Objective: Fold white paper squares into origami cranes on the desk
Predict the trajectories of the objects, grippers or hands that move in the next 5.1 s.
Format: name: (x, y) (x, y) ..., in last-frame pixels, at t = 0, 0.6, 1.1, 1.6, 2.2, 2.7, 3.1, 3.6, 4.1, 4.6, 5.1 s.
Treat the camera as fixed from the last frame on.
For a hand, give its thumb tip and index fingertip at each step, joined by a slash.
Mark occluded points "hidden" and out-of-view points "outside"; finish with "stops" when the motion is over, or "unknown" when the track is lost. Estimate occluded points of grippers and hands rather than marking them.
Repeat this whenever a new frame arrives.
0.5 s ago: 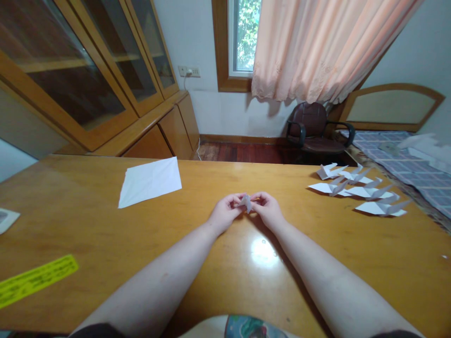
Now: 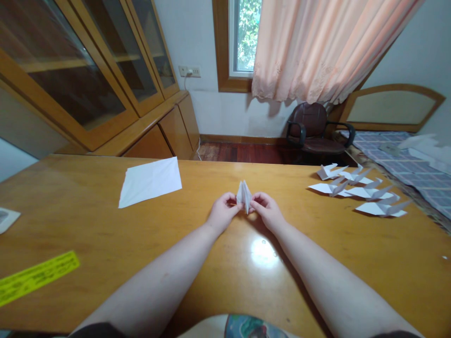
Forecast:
left hand: (245, 204)/(239, 203) (241, 200)/(235, 194) (244, 205)/(241, 191) (245, 204)/(239, 198) (246, 205)/(241, 199) (248, 208)/(245, 199) (246, 204)/(242, 200) (244, 203)/(242, 201) (241, 206)/(242, 206) (244, 206)/(240, 203) (245, 205)/(234, 206)
right hand: (249, 203)/(251, 203) (248, 202)/(250, 202) (248, 201)/(250, 200) (248, 201)/(248, 188) (246, 204)/(245, 191) (247, 202)/(247, 200) (245, 205)/(246, 201) (248, 203)/(247, 201) (250, 200)/(247, 203) (247, 204)/(253, 201) (245, 206)/(254, 198)

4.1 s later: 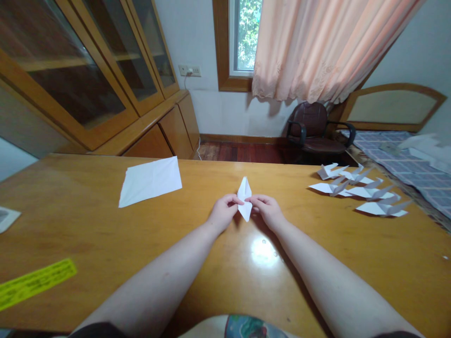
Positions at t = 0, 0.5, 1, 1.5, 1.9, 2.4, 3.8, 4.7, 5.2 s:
left hand: (242, 206)/(242, 205) (244, 205)/(240, 203) (246, 205)/(235, 206) (242, 202)/(237, 201) (244, 201)/(246, 199) (244, 201)/(241, 190) (240, 203)/(243, 203) (245, 204)/(234, 202) (237, 198)/(235, 192)
right hand: (251, 200)/(247, 202) (247, 204)/(253, 201) (245, 206)/(254, 198) (248, 203)/(250, 197) (249, 201)/(244, 198) (249, 201)/(250, 192) (249, 203)/(248, 202) (245, 206)/(249, 207) (246, 204)/(246, 204)

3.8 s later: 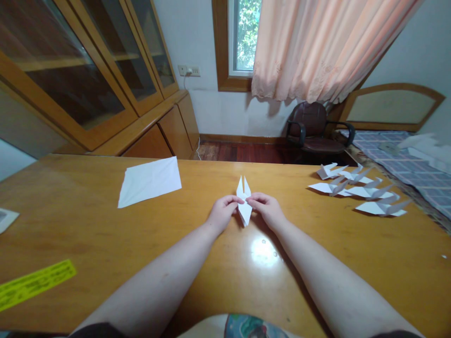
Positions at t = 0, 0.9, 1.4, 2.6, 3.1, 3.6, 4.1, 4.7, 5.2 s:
white origami crane: (244, 201) (246, 203) (246, 201) (242, 199) (247, 209) (247, 211) (248, 214) (250, 212) (251, 212)
left hand: (240, 203)/(242, 203) (245, 204)/(233, 202) (236, 198)/(235, 192) (234, 194)/(232, 190) (238, 195)/(235, 196) (238, 197)/(238, 192) stops

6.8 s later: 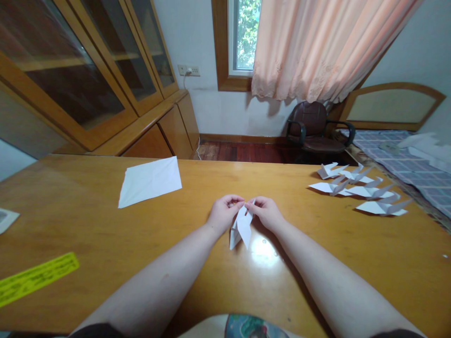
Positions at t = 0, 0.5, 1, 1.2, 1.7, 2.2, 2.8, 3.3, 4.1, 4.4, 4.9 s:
white origami crane: (242, 223) (242, 221) (244, 216) (243, 209) (242, 202) (243, 202) (241, 204) (240, 204) (239, 208) (245, 203) (344, 200)
left hand: (244, 203)/(243, 202) (243, 203)/(243, 206) (245, 204)/(244, 206) (240, 199)/(239, 200) (236, 195)/(241, 202) (242, 202)/(243, 202) (238, 197)/(237, 203) (236, 194)/(237, 200) (237, 195)/(236, 205) (230, 191)/(233, 194) (230, 191)/(232, 194)
right hand: (245, 205)/(247, 209) (246, 202)/(248, 206) (252, 197)/(252, 202) (248, 201)/(248, 203) (251, 203)/(249, 203) (248, 202)/(247, 197) (243, 208)/(243, 213) (244, 211)/(245, 216) (246, 209)/(244, 207) (250, 204)/(251, 207) (349, 205)/(348, 208)

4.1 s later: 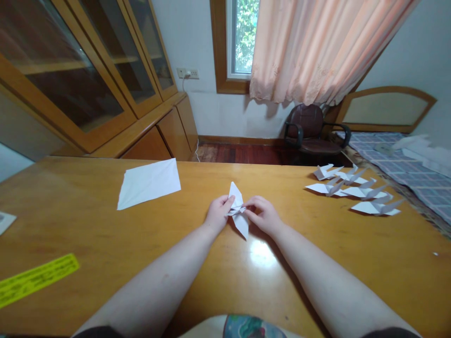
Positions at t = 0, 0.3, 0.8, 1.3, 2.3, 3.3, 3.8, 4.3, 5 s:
white origami crane: (237, 209) (243, 204) (338, 200) stops
white paper square: (149, 183) (149, 183) (149, 183) (149, 183) (231, 197) (245, 192) (245, 192) (244, 189) (241, 184)
left hand: (235, 196)/(235, 207) (228, 192)/(232, 195) (228, 192)/(231, 196) (204, 185)/(205, 183) (252, 232)/(248, 215) (219, 191)/(225, 180) (225, 195)/(230, 193) (224, 191)/(228, 190) (221, 188)/(224, 189)
right hand: (244, 211)/(242, 208) (248, 205)/(249, 209) (344, 205)/(343, 208) (337, 206)/(339, 209) (256, 206)/(253, 194) (268, 192)/(260, 188) (267, 192)/(261, 189) (272, 196)/(261, 184) (261, 195)/(259, 194)

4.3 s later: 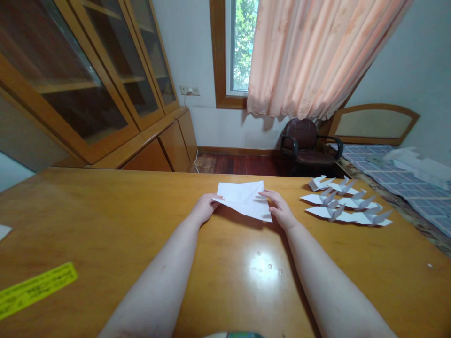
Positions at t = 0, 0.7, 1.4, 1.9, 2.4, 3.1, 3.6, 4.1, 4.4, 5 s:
left hand: (222, 201)/(226, 200) (220, 199)/(222, 200) (220, 202)/(220, 196) (220, 203)/(213, 192) (242, 221)/(242, 204) (233, 208)/(222, 195) (221, 203)/(217, 191) unknown
right hand: (269, 206)/(258, 195) (258, 205)/(257, 204) (264, 200)/(267, 206) (266, 202)/(269, 202) (258, 202)/(259, 194) (252, 208)/(261, 195) (259, 203)/(267, 193) (261, 203)/(266, 198) (266, 197)/(267, 200) (261, 200)/(259, 202)

